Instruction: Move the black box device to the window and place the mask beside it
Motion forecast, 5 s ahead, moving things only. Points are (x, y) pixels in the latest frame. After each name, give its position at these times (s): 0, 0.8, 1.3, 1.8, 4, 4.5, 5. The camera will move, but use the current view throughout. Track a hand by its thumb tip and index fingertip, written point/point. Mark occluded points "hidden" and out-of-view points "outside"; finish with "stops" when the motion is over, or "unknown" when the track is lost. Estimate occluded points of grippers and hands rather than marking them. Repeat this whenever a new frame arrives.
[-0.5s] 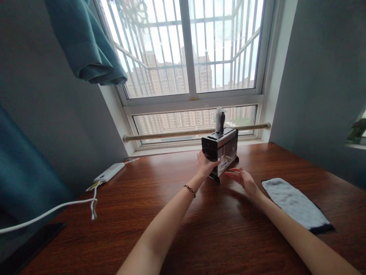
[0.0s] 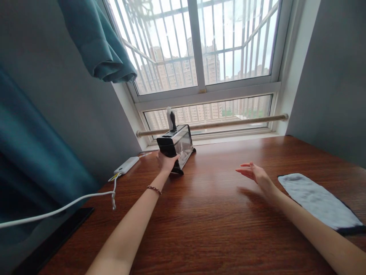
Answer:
black and steel box-shaped knife holder: (203, 147) (159, 148) stops
light blue cloth mask with dark edge: (319, 202) (255, 179) (162, 209) (157, 210) (145, 198) stops
black smartphone: (78, 218) (78, 218) (78, 218) (78, 218) hidden (84, 200) (82, 201)
right hand: (250, 163)/(242, 167) (232, 189)/(231, 180) (226, 197)/(220, 192) (225, 200)/(219, 197) (227, 195)/(223, 196) stops

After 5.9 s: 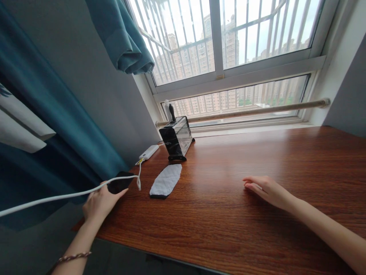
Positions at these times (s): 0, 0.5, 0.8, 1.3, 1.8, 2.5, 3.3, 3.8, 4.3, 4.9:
black smartphone: (119, 183) (121, 189) (123, 187) (130, 180) stops
left hand: (126, 186)/(110, 183) (124, 188)/(113, 190) unknown
right hand: (247, 184)/(242, 183) (247, 184)/(242, 183) (247, 184)/(242, 183) (244, 189)/(235, 178) (241, 214)/(225, 190) (237, 203)/(225, 189) unknown

